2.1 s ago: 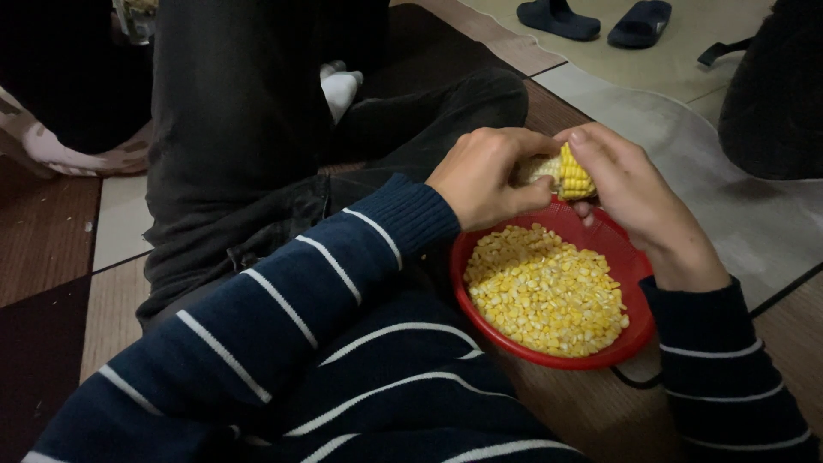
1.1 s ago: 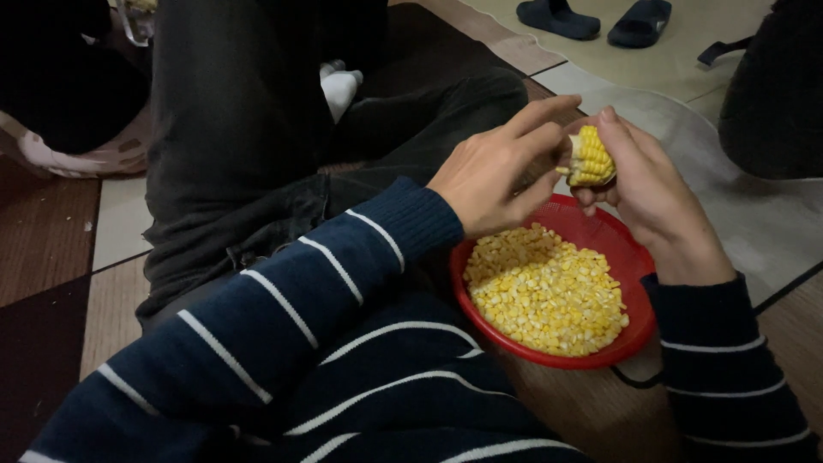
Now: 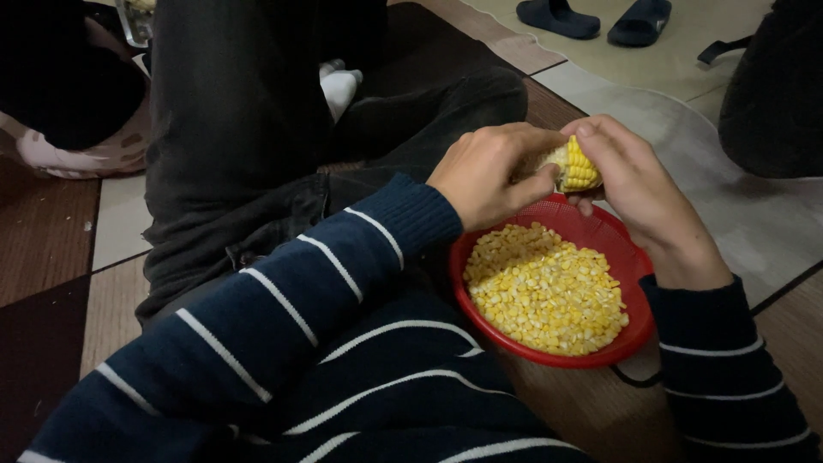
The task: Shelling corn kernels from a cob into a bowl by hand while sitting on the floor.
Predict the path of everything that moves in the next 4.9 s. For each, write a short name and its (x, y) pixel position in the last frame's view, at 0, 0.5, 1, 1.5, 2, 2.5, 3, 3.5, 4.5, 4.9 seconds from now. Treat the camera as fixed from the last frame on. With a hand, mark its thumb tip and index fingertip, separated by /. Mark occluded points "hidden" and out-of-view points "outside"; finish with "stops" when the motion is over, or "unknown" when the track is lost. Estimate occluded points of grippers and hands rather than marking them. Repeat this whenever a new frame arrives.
left hand: (548, 174)/(556, 141) (547, 170)/(554, 151) (540, 191)/(542, 178) (562, 180)/(556, 133) (551, 171)/(554, 137) (549, 168)/(560, 136) (557, 171)/(555, 127) (563, 170)/(551, 140) (548, 166)/(555, 151) (571, 185)/(557, 167)
right hand: (581, 133)/(554, 139) (587, 125)/(560, 135) (583, 126)/(556, 137) (593, 127)/(565, 135) (585, 130)/(563, 135) (596, 123)/(567, 128) (592, 127)/(567, 127) (581, 137)/(556, 138) (591, 127)/(563, 133) (600, 122)/(573, 122)

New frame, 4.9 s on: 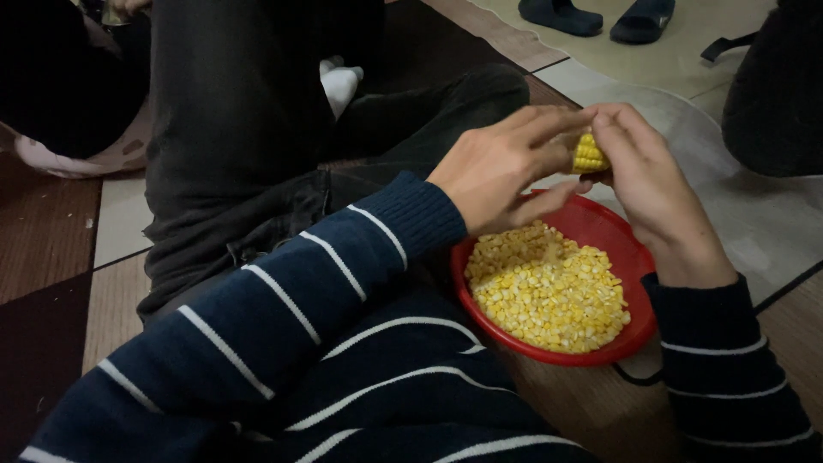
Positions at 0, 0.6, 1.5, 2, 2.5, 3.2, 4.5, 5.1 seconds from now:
partly shelled corn cob: (576, 152) (556, 155) (560, 159) (571, 151) (562, 156) (557, 164) (573, 163) (570, 157)
left hand: (573, 182)/(559, 164) (558, 165)/(551, 136) (545, 163)/(554, 139) (549, 170)/(554, 152) (567, 177)/(555, 133) (555, 185)/(548, 143) (549, 165)/(560, 148) (554, 171)/(565, 121)
right hand: (602, 119)/(575, 118) (578, 133)/(556, 130) (582, 133)/(558, 132) (599, 116)/(571, 120) (593, 118)/(563, 132) (581, 123)/(557, 138) (599, 109)/(568, 138) (607, 107)/(573, 132)

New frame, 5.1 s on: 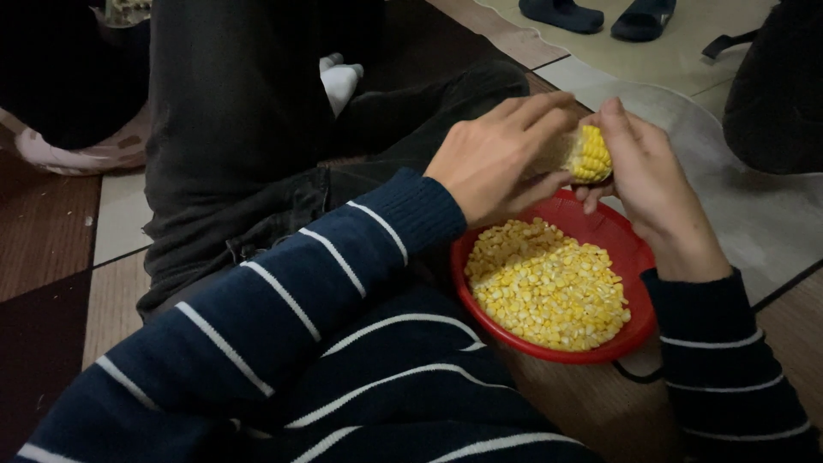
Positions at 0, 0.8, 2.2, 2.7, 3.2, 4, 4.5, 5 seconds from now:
left hand: (555, 168)/(567, 117) (552, 173)/(559, 145) (568, 178)/(558, 150) (548, 178)/(552, 157) (550, 177)/(568, 148) (569, 186)/(562, 150) (555, 194)/(564, 144) (568, 201)/(558, 151)
right hand: (608, 104)/(574, 128) (600, 107)/(565, 138) (588, 115)/(557, 145) (585, 120)/(557, 150) (618, 99)/(575, 133) (602, 107)/(558, 149) (610, 102)/(563, 148) (601, 108)/(553, 152)

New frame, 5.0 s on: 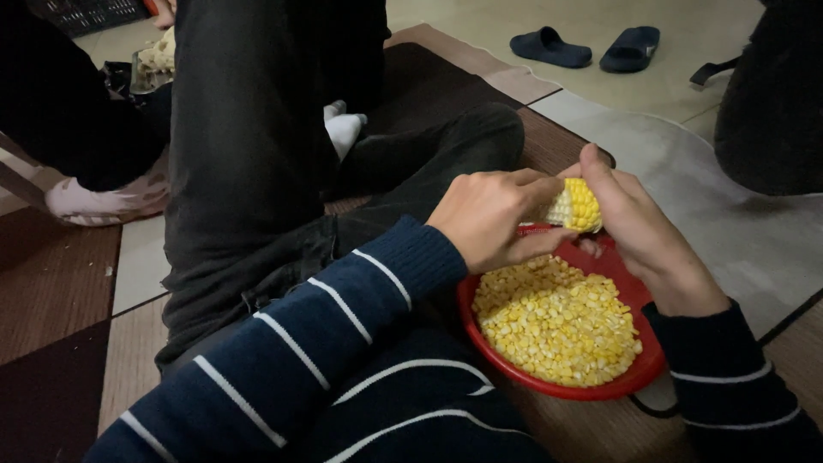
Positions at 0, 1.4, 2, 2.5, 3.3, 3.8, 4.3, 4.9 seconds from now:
left hand: (564, 238)/(551, 191) (550, 227)/(547, 189) (563, 231)/(543, 195) (559, 227)/(532, 214) (548, 232)/(538, 202) (561, 223)/(541, 200) (542, 222)/(542, 198) (550, 205)/(550, 192)

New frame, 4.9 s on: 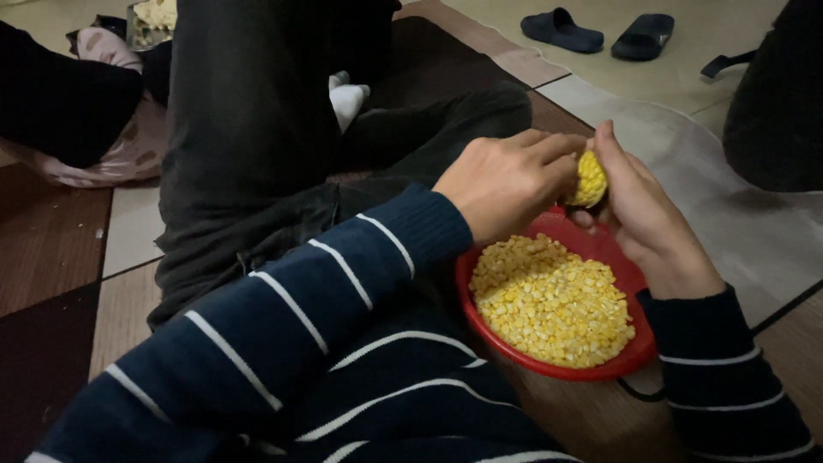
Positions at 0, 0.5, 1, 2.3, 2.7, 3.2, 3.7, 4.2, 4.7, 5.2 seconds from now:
left hand: (562, 184)/(564, 171) (567, 184)/(568, 144) (565, 187)/(561, 159) (571, 189)/(558, 157) (562, 188)/(559, 165) (556, 180)/(562, 163) (557, 189)/(562, 169) (564, 183)/(559, 152) (552, 177)/(558, 158) (556, 186)/(561, 169)
right hand: (605, 122)/(566, 163) (612, 123)/(570, 143) (600, 130)/(562, 151) (597, 132)/(560, 142) (597, 133)/(563, 151) (599, 129)/(559, 156) (600, 130)/(566, 140) (588, 142)/(559, 145) (591, 138)/(560, 152) (606, 128)/(570, 144)

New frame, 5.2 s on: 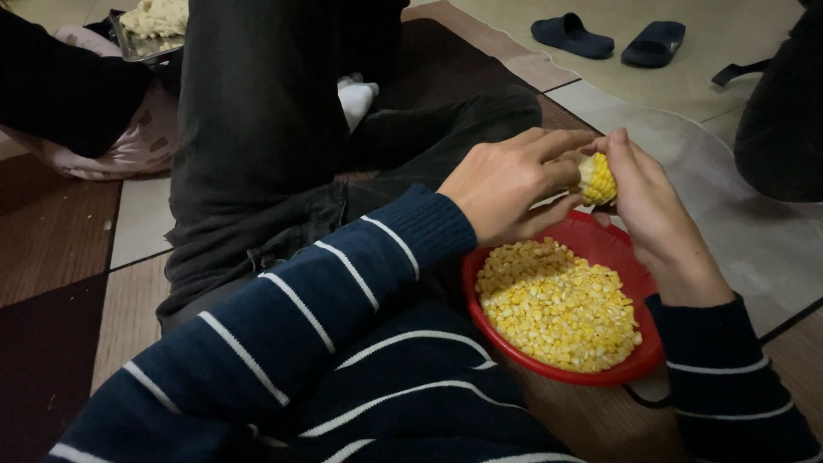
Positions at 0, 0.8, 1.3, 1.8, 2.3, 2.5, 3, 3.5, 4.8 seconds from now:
partly shelled corn cob: (584, 177) (580, 184) (582, 188) (590, 184) (605, 191) (603, 198) (593, 200) stops
left hand: (567, 191)/(572, 174) (569, 187)/(568, 167) (564, 186)/(568, 171) (564, 196)/(588, 168) outside outside (288, 90)/(284, 115) (304, 86)/(298, 101) (546, 198)/(542, 164)
right hand: (619, 133)/(582, 149) (596, 146)/(566, 157) (603, 146)/(569, 162) (627, 143)/(601, 150) (655, 133)/(606, 172) (648, 134)/(597, 177) (633, 139)/(588, 178) (638, 141)/(592, 181) (598, 180)/(577, 200)

